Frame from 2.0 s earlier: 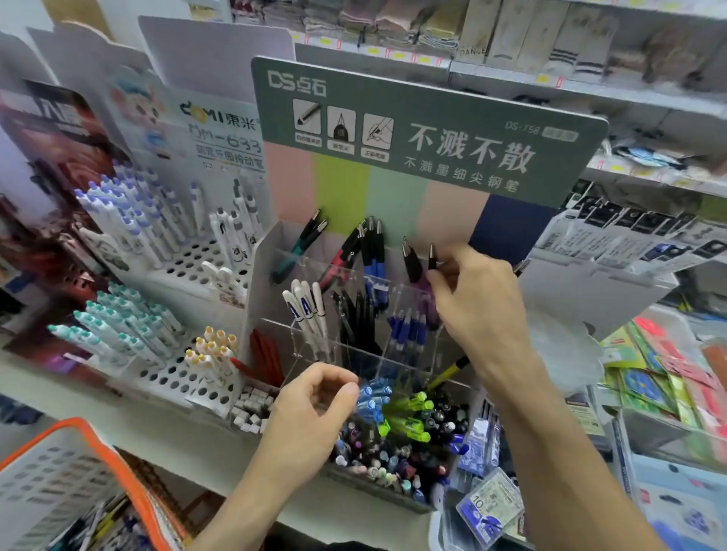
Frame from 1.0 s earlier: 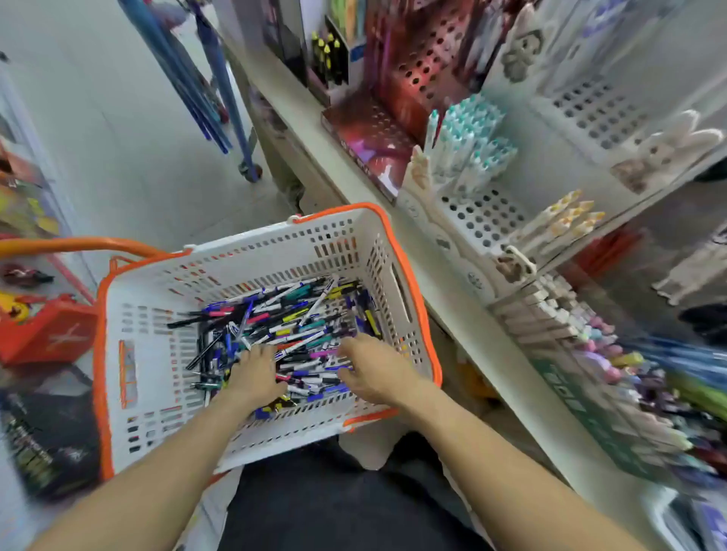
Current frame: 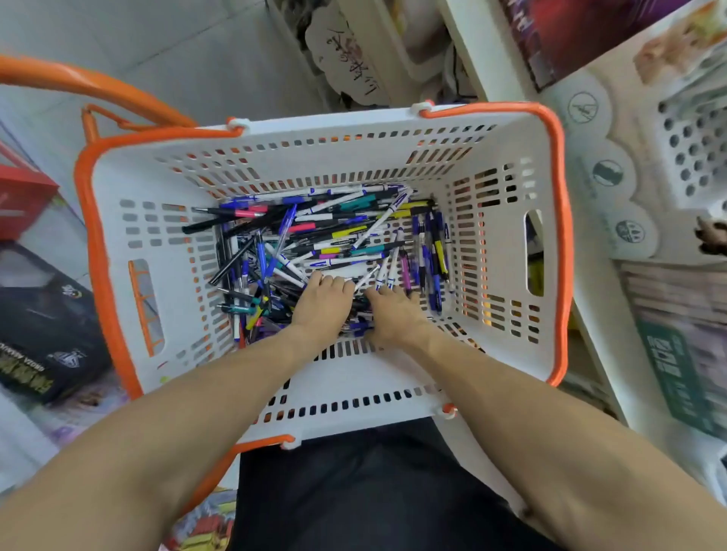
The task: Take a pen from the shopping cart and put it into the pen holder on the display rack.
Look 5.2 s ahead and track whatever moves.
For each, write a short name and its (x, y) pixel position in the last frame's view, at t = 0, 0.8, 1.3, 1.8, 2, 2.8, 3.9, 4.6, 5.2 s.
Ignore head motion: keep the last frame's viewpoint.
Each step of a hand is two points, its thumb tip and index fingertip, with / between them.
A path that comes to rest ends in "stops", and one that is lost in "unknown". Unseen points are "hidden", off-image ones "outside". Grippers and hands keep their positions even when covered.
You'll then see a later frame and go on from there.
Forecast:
bunch of assorted pens: (359, 304) (372, 290) (368, 306) (361, 303) (373, 306) (368, 335) (368, 341) (463, 363) outside
left hand: (330, 316)/(340, 288) (355, 309)/(347, 278) (385, 281)/(380, 293) (392, 287)/(356, 280) (404, 319)/(399, 300) (393, 359)/(392, 349) (392, 348)/(389, 344) (482, 379)/(485, 395) outside
right hand: (367, 334)/(368, 295) (405, 307)/(418, 301) (387, 281)/(384, 298) (383, 284)/(374, 262) (380, 279)/(382, 228) (353, 313)/(349, 266) (358, 281)/(360, 301) (476, 353)/(492, 286) outside

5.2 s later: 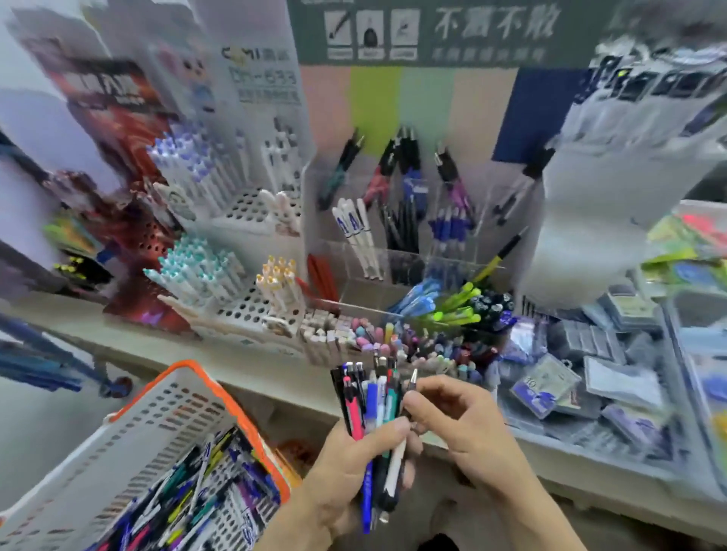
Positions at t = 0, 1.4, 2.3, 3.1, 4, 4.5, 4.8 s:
bunch of assorted pens: (373, 432) (461, 386) (499, 404) (493, 420) (500, 423) (509, 450) (508, 453)
teal pen with black grip: (390, 409) (548, 305) (506, 403) (502, 423) (505, 424) (519, 445) (516, 450)
red pen: hidden (490, 423) hidden (584, 338) (517, 425) (528, 455) (526, 461)
gray and black pen: hidden hidden hidden hidden hidden (522, 417) (586, 366)
pink pen with black grip: (354, 418) (448, 376) (484, 392) (482, 407) (485, 413) (498, 430) (496, 435)
left hand: (418, 430)/(419, 431) (516, 381)/(497, 386) (549, 426)/(542, 413) (544, 438)/(525, 423) (546, 433)/(538, 418) (560, 470)/(560, 449) (555, 478)/(556, 459)
right hand: (407, 401)/(404, 399) (565, 335)/(603, 334) (500, 353)/(501, 334) (635, 322)/(643, 310) (560, 383)/(548, 371) (547, 383)/(538, 385) (636, 334)/(632, 341)

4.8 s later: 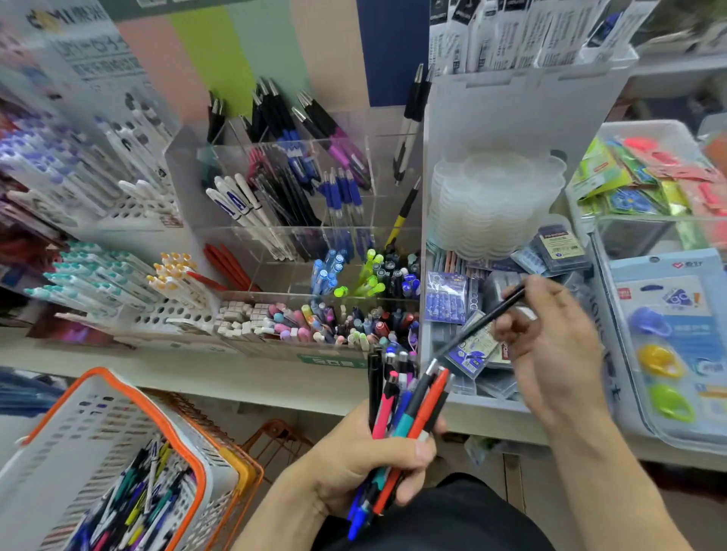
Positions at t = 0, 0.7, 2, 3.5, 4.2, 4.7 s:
bunch of assorted pens: (395, 432) (372, 380) (403, 420) (386, 417) (415, 437) (387, 399)
red pen: (415, 437) (387, 361) (424, 416) (405, 415) (432, 439) (402, 393)
gray and black pen: (482, 322) (372, 379) (394, 434) hidden hidden hidden
pink pen with black grip: (383, 415) (362, 384) (401, 378) (392, 445) (409, 470) (397, 418)
white pen with black grip: hidden hidden hidden hidden (439, 360) (441, 321)
left hand: (439, 452)/(449, 428) (396, 371)/(419, 368) (443, 429)/(435, 398) (430, 412)/(433, 392) (450, 454)/(469, 428) (428, 387)/(421, 372)
right hand: (527, 279)/(523, 286) (393, 422)/(399, 402) (403, 339)/(404, 340) (422, 334)/(402, 326) (448, 320)/(441, 322) (481, 343)/(487, 331)

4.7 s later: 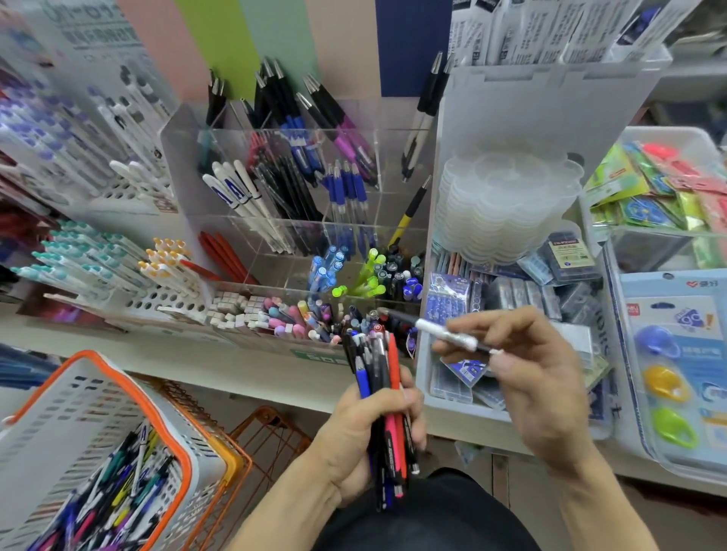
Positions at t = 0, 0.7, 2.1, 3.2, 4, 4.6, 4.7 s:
bunch of assorted pens: (382, 409) (388, 411) (373, 380) (412, 446) (405, 457) (390, 430) (395, 437)
red pen: (398, 403) hidden hidden (425, 452) (421, 451) (406, 424) (412, 429)
white pen with black grip: (443, 333) (404, 422) (380, 396) (405, 469) (403, 481) hidden hidden
white pen with black grip: hidden hidden (389, 354) (440, 475) (419, 487) hidden hidden
white pen with black grip: hidden hidden hidden hidden (493, 321) (395, 447) (397, 457)
left hand: (426, 400)/(418, 381) (433, 398)/(421, 392) (364, 353)/(412, 351) (458, 447)/(464, 439) (458, 454)/(453, 416) (433, 420)/(426, 388) (435, 422)/(433, 388)
right hand: (484, 359)/(491, 348) (425, 351)/(422, 336) (417, 411)/(421, 405) (422, 374)/(410, 353) (547, 299)/(559, 307) (398, 501)/(422, 485) (407, 454)/(427, 457)

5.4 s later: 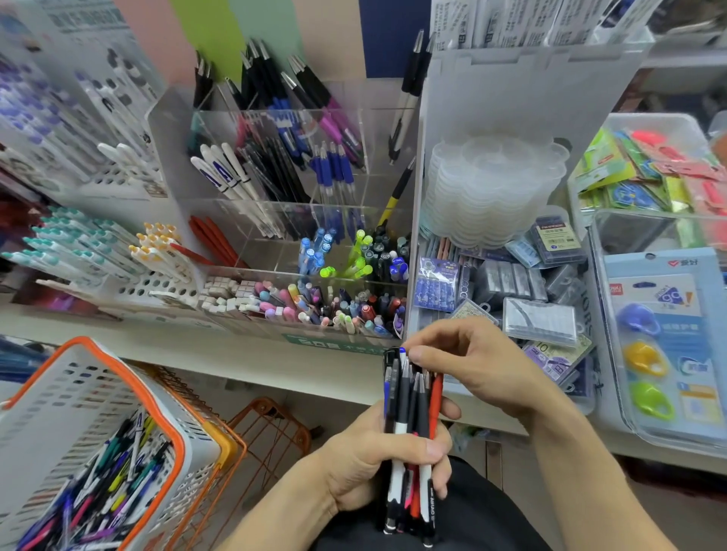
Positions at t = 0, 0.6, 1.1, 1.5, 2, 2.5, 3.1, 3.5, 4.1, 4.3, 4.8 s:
bunch of assorted pens: (409, 441) (378, 405) (377, 405) (405, 447) (404, 447) (376, 397) (392, 414) (401, 437) (390, 423) (386, 414) (370, 395)
red pen: (429, 437) (396, 393) (412, 422) (426, 447) (428, 447) hidden hidden hidden hidden hidden hidden
white pen with black grip: (399, 449) (383, 422) hidden hidden hidden hidden hidden hidden hidden hidden hidden
purple pen with black grip: hidden (423, 317) (391, 415) (403, 458) (399, 464) (385, 408) (400, 429) (407, 451) (395, 443) (392, 433) hidden
white pen with blue clip: hidden hidden hidden (401, 363) (434, 326) (399, 363) (407, 407) (420, 437) (410, 414) (402, 406) (379, 367)
slim black pen: hidden hidden hidden hidden hidden hidden hidden (381, 359) (407, 302) (427, 267) (370, 406)
left hand: (448, 449)/(459, 408) (413, 374)/(418, 368) (418, 388)/(411, 376) (439, 440)/(454, 412) (437, 448)/(461, 420) (404, 362)/(406, 375) (432, 413)/(424, 388) (443, 432)/(445, 406) (427, 422)/(436, 392) (426, 411)/(427, 385) (403, 368)/(404, 367)
right hand: (410, 353)/(403, 354) (437, 331)/(443, 330) (413, 441)/(419, 448) (415, 335)/(396, 338) (449, 272)/(435, 280) (430, 404)/(430, 395) (417, 338)/(413, 329) (391, 334)/(377, 336) (422, 256)/(405, 254) (479, 248)/(460, 239) (401, 418)/(387, 413)

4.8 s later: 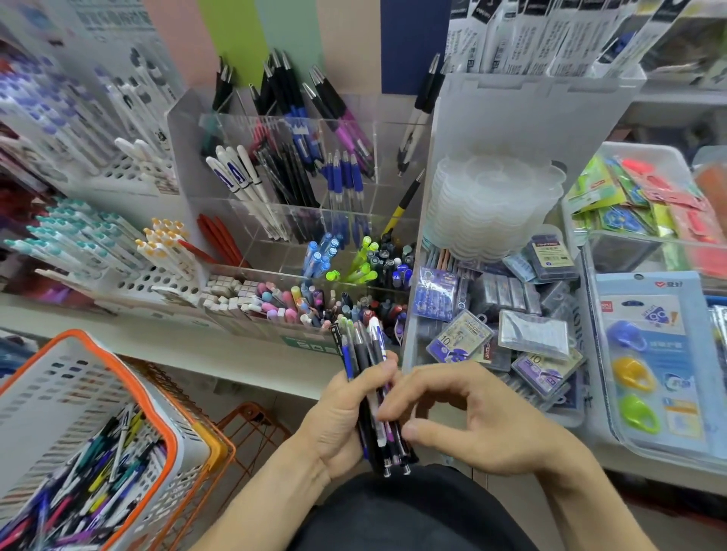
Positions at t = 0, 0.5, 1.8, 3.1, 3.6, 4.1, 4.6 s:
bunch of assorted pens: (373, 395) (403, 444) (395, 427) (469, 465) (469, 439) (357, 391) (262, 328)
red pen: hidden hidden hidden (509, 480) (501, 453) (366, 396) (274, 321)
purple pen with black grip: hidden hidden hidden (496, 479) (487, 451) (355, 414) (266, 337)
white pen with blue clip: (383, 369) (427, 444) (411, 421) (508, 414) (512, 401) (381, 354) (283, 310)
black gel pen: hidden hidden hidden hidden (521, 424) (381, 398) (301, 280)
left hand: (407, 370)/(406, 370) (444, 435)/(445, 413) (433, 414)/(431, 389) (491, 449)/(497, 429) (493, 425)/(495, 411) (389, 391)/(395, 376) (290, 307)/(305, 299)
right hand: (403, 419)/(389, 414) (381, 342)/(372, 331) (416, 417)/(436, 427) (468, 401)/(474, 403) (473, 370)/(474, 375) (387, 342)/(387, 335) (321, 238)/(326, 205)

